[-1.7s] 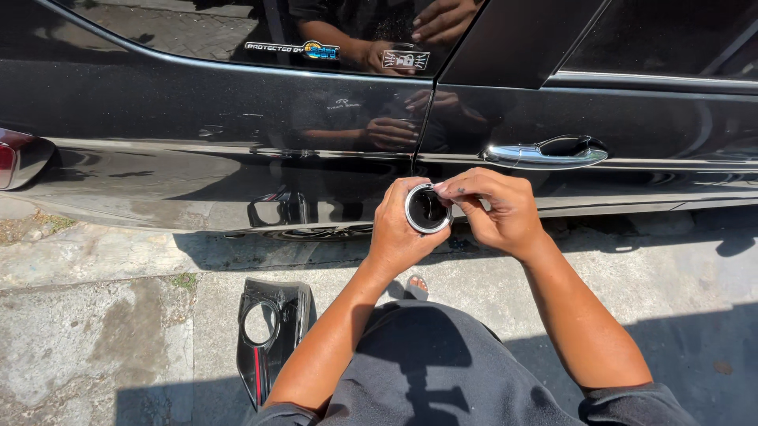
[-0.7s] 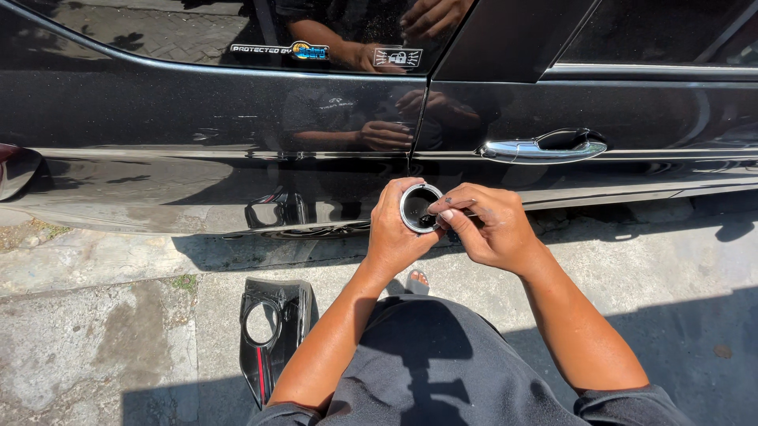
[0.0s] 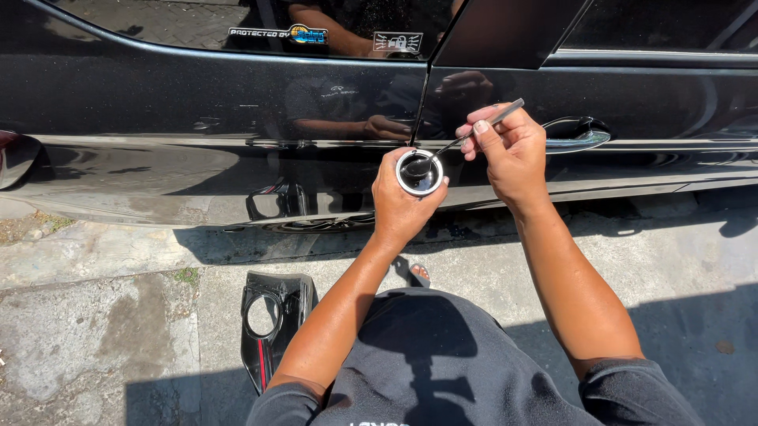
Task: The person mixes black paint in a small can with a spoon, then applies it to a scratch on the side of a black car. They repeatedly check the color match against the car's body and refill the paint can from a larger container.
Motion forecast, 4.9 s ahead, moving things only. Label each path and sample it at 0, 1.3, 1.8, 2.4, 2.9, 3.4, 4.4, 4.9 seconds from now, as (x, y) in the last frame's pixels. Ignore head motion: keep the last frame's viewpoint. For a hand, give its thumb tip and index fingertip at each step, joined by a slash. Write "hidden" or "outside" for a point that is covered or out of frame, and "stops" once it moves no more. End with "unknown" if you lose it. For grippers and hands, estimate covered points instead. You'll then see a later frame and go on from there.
small can of black paint: (419, 172) (415, 163) (416, 169) (415, 160) (415, 160) (415, 166) (421, 134) (418, 145)
metal spoon: (465, 137) (475, 124) (441, 154) (482, 114) (484, 113) (446, 151) (492, 95) (488, 101)
left hand: (443, 181)/(414, 151) (442, 169)/(407, 142) (442, 176)/(409, 150) (441, 168)/(407, 142) (442, 166)/(407, 141) (440, 177)/(400, 145) (456, 144)/(408, 117) (451, 152)/(404, 126)
right hand: (478, 119)/(471, 116) (500, 108)/(497, 104) (436, 148)/(434, 153) (507, 94)/(503, 92) (511, 93)/(507, 87) (442, 145)/(441, 147) (525, 76)/(521, 69) (519, 85)/(517, 81)

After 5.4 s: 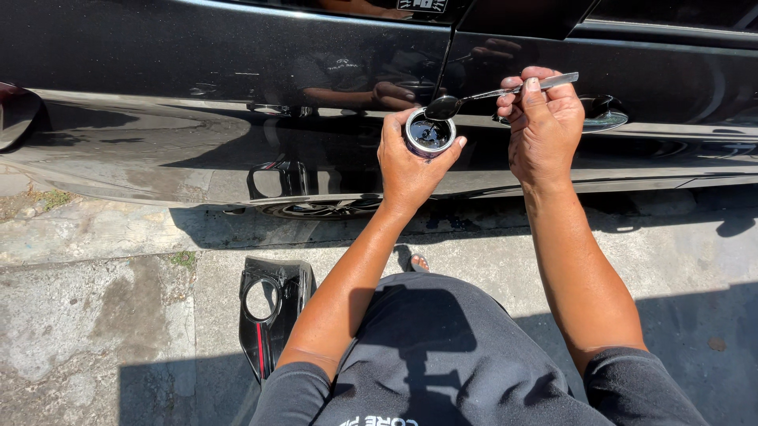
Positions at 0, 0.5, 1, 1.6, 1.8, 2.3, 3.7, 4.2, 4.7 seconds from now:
small can of black paint: (430, 133) (430, 164) (450, 200) (519, 278) (569, 317) outside outside outside outside
metal spoon: (501, 92) (457, 165) (464, 197) (564, 284) (615, 349) hidden outside outside outside
left hand: (461, 140)/(417, 115) (458, 177)/(421, 145) (474, 213)/(446, 175) (537, 295)/(528, 253) (584, 341)/(574, 293) outside/(734, 414) outside outside outside
right hand: (530, 76)/(527, 73) (456, 160)/(464, 152) (468, 203)/(464, 199) (573, 293)/(560, 281) (623, 349)/(604, 341) outside outside outside outside

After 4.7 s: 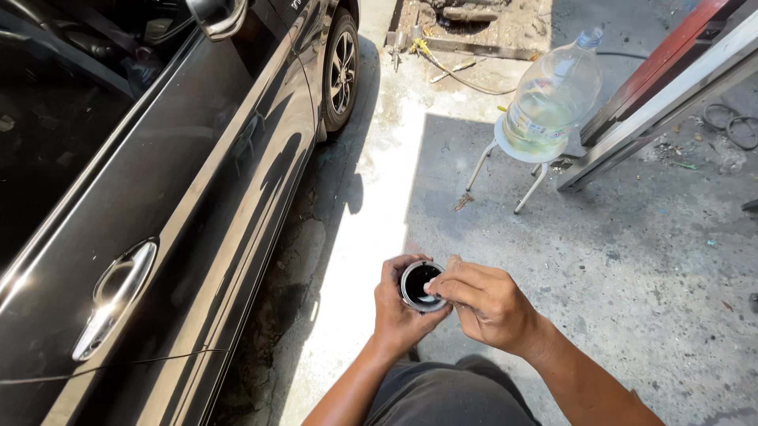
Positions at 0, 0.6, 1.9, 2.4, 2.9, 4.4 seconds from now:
small can of black paint: (424, 285) (393, 108) outside outside outside outside
metal spoon: (431, 293) hidden outside outside outside outside
left hand: (452, 299)/(417, 261) (417, 112)/(387, 94) outside outside outside outside
right hand: (456, 290)/(433, 289) (406, 84)/(394, 84) unknown

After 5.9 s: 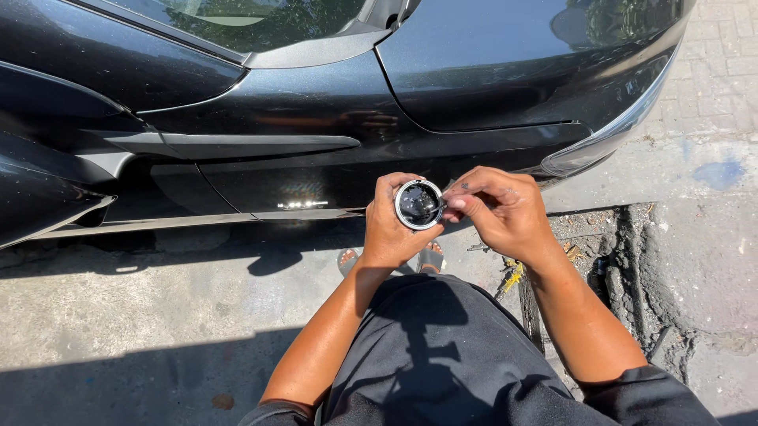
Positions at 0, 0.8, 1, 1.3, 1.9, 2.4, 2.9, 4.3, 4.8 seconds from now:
small can of black paint: (418, 204) (420, 202) (423, 202) (422, 182) (416, 159) (416, 156) (422, 167) (416, 172) (407, 167)
metal spoon: (444, 206) (434, 213) (438, 198) (448, 169) (476, 116) (477, 110) (457, 145) (436, 151) (447, 127)
left hand: (442, 218)/(409, 184) (446, 216)/(411, 181) (446, 216)/(412, 181) (447, 194)/(410, 164) (446, 160)/(397, 143) (447, 159)/(397, 141) (451, 172)/(405, 149) (444, 171)/(395, 154) (441, 158)/(384, 158)
right hand: (445, 194)/(446, 199) (446, 206)/(442, 211) (447, 193)/(442, 201) (480, 144)/(467, 154) (520, 85)/(507, 89) (519, 82)/(507, 87) (473, 119)/(460, 127) (442, 138)/(434, 142) (466, 94)/(450, 108)

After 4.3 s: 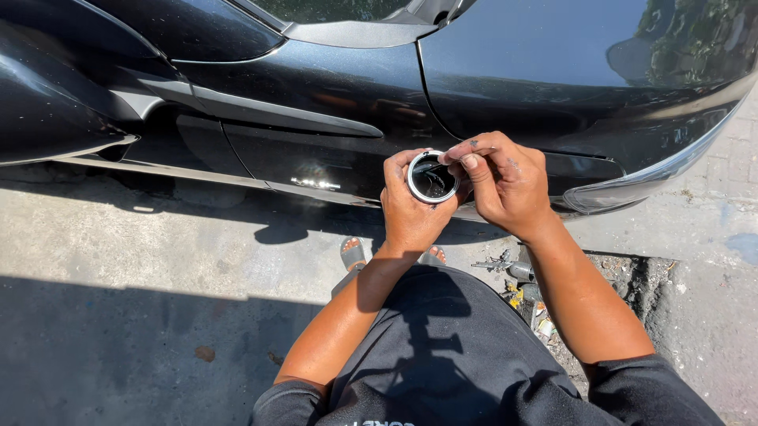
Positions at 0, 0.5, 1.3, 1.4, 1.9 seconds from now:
small can of black paint: (434, 176) (426, 169) (490, 164) (492, 167) (467, 178)
metal spoon: (458, 160) (475, 138) (548, 120) (548, 125) (545, 151)
left hand: (463, 181)/(417, 154) (463, 167)/(405, 155) (528, 167)/(470, 149) (529, 171)/(472, 151) (501, 192)/(453, 157)
right hand: (467, 147)/(458, 149) (501, 108)/(482, 118) (598, 88)/(580, 94) (598, 94)/(581, 99) (602, 131)/(585, 130)

